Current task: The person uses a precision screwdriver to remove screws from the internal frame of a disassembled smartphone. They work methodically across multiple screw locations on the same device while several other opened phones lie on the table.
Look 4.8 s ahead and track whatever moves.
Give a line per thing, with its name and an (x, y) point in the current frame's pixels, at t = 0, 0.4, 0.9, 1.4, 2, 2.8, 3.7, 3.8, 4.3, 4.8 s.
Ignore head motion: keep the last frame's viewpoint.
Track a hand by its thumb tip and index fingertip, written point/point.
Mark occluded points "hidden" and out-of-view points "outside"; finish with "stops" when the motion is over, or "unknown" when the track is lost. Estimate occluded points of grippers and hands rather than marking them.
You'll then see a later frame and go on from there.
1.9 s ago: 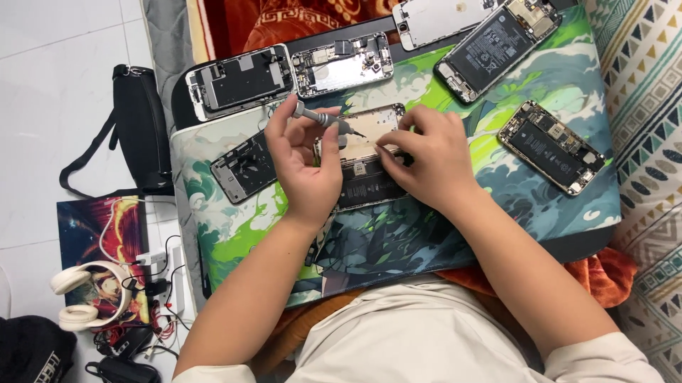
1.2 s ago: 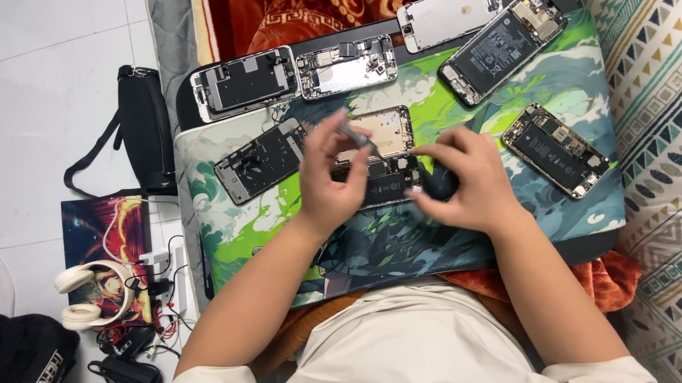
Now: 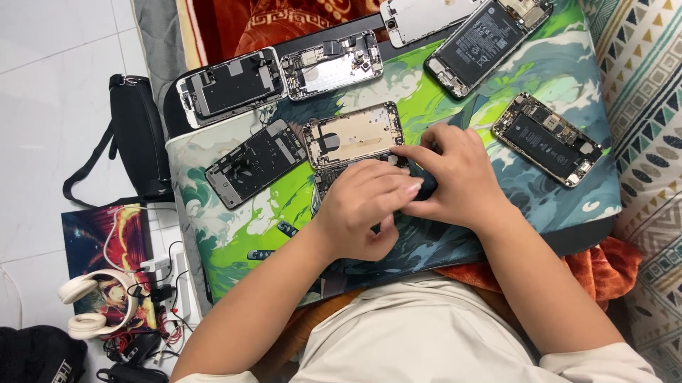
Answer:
gray precision screwdriver: (405, 189) (399, 184) (391, 178) (383, 172) (402, 179) (373, 161) (313, 133) (311, 134) (375, 156) (402, 168)
left hand: (394, 206)/(423, 183) (393, 214)/(419, 192) (392, 210)/(425, 190) (391, 181)/(386, 147) (405, 186)/(413, 155) (384, 175)/(369, 140) (328, 143)/(280, 113) (329, 144)/(282, 113) (384, 168)/(366, 134) (404, 177)/(410, 150)
right hand: (398, 194)/(396, 150) (401, 193)/(395, 150) (400, 190)/(394, 151) (395, 198)/(395, 156) (397, 194)/(391, 148) (396, 188)/(398, 173) (355, 144)/(354, 138) (361, 143)/(361, 138) (392, 198)/(393, 146) (395, 194)/(397, 146)

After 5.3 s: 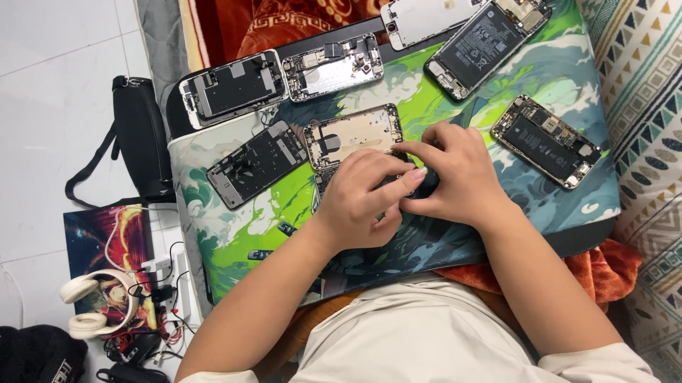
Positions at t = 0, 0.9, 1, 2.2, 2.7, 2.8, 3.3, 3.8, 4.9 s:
gray precision screwdriver: hidden hidden hidden (345, 146) (304, 132) (304, 133) (389, 159) (394, 158) hidden
left hand: (395, 192)/(424, 171) (394, 195)/(427, 169) (396, 195)/(431, 168) (358, 155)/(326, 124) (318, 140)/(269, 114) (320, 141)/(272, 115) (395, 166)/(387, 136) (401, 164)/(405, 137) (392, 190)/(422, 147)
right hand: (394, 193)/(398, 148) (395, 193)/(398, 149) (395, 193)/(401, 148) (397, 161)/(396, 162) (356, 138)/(357, 137) (362, 137)/(364, 137) (398, 195)/(404, 145) stops

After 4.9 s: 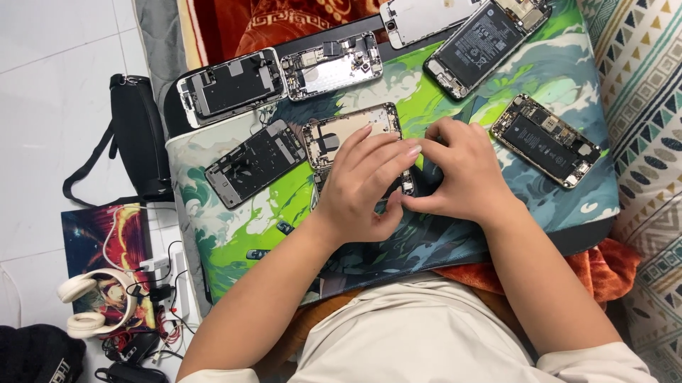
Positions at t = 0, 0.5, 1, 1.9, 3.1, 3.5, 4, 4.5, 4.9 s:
gray precision screwdriver: hidden hidden (375, 142) (314, 124) (402, 156) (402, 156) hidden hidden hidden
left hand: (394, 189)/(425, 145) (393, 184)/(423, 149) (385, 156)/(368, 120) (333, 133)/(284, 105) (405, 164)/(408, 136) (405, 163)/(408, 136) (395, 181)/(429, 153) (387, 186)/(417, 149) (389, 185)/(421, 148)
right hand: (398, 193)/(406, 145) (397, 193)/(402, 144) (401, 174)/(406, 151) (363, 140)/(364, 137) (400, 195)/(415, 154) stops

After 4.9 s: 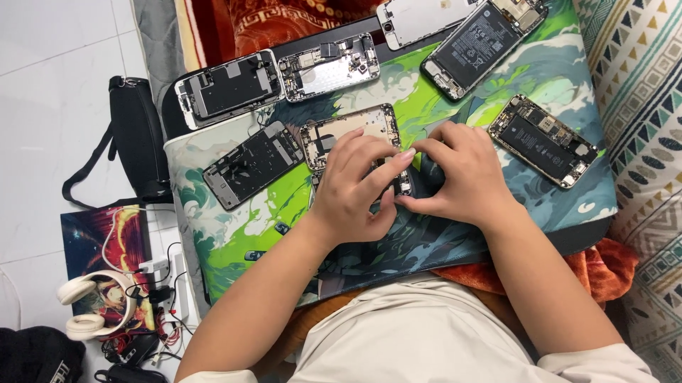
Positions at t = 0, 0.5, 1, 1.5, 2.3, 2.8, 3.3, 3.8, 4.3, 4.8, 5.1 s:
gray precision screwdriver: hidden (403, 161) (372, 150) (306, 126) (401, 169) (403, 173) (399, 170) (394, 167) (390, 163) (342, 146) (313, 131)
left hand: (385, 187)/(417, 150) (404, 166)/(416, 139) (380, 161)/(361, 129) (318, 134)/(271, 109) (407, 174)/(412, 149) (404, 178)/(421, 154) (387, 196)/(422, 163) (395, 192)/(425, 168) (398, 171)/(394, 141) (356, 155)/(322, 124) (329, 140)/(282, 109)
right hand: (397, 194)/(413, 151) (397, 194)/(413, 152) (401, 163)/(402, 164) (359, 144)/(360, 141) (399, 196)/(413, 157) (399, 192)/(415, 157) (401, 193)/(413, 157) (400, 190)/(411, 156) (397, 195)/(411, 157) (392, 160)/(392, 160) (362, 144)/(360, 143)

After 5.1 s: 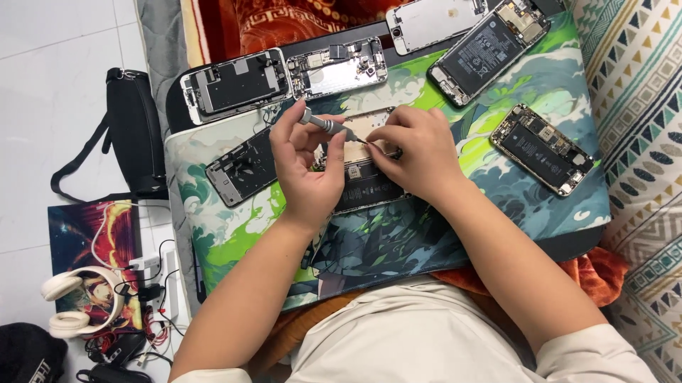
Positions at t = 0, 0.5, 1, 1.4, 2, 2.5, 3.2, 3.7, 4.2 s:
gray precision screwdriver: (329, 127) (362, 142) (405, 170) (408, 174) (412, 180) (415, 185) (389, 159) (358, 145) (328, 125)
left hand: (343, 137)/(300, 103) (374, 155)/(350, 119) (408, 179)/(416, 147) (407, 193)/(434, 172) (397, 200)/(433, 173) (410, 188)/(435, 166) (396, 172)/(386, 136) (372, 157)/(341, 121) (342, 134)/(296, 101)
right hand: (373, 143)/(371, 143) (408, 188)/(417, 164) (399, 198)/(417, 161) (392, 197)/(405, 145) (396, 193)/(403, 146) (397, 194)/(402, 144) (408, 176)/(410, 171) (403, 164)/(401, 164) (380, 142)/(380, 138)

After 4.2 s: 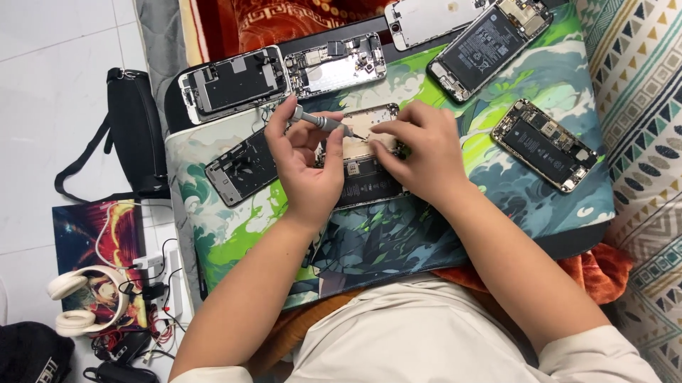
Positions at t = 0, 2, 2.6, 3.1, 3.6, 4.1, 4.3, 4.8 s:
gray precision screwdriver: (324, 123) (324, 127) (326, 133) (335, 140) (399, 174) (404, 176) (408, 183) hidden
left hand: (339, 132)/(291, 99) (341, 137)/(294, 102) (344, 144)/(301, 108) (353, 154)/(315, 116) (405, 184)/(410, 149) (410, 184)/(421, 150) (412, 186)/(426, 160) (400, 205)/(439, 193)

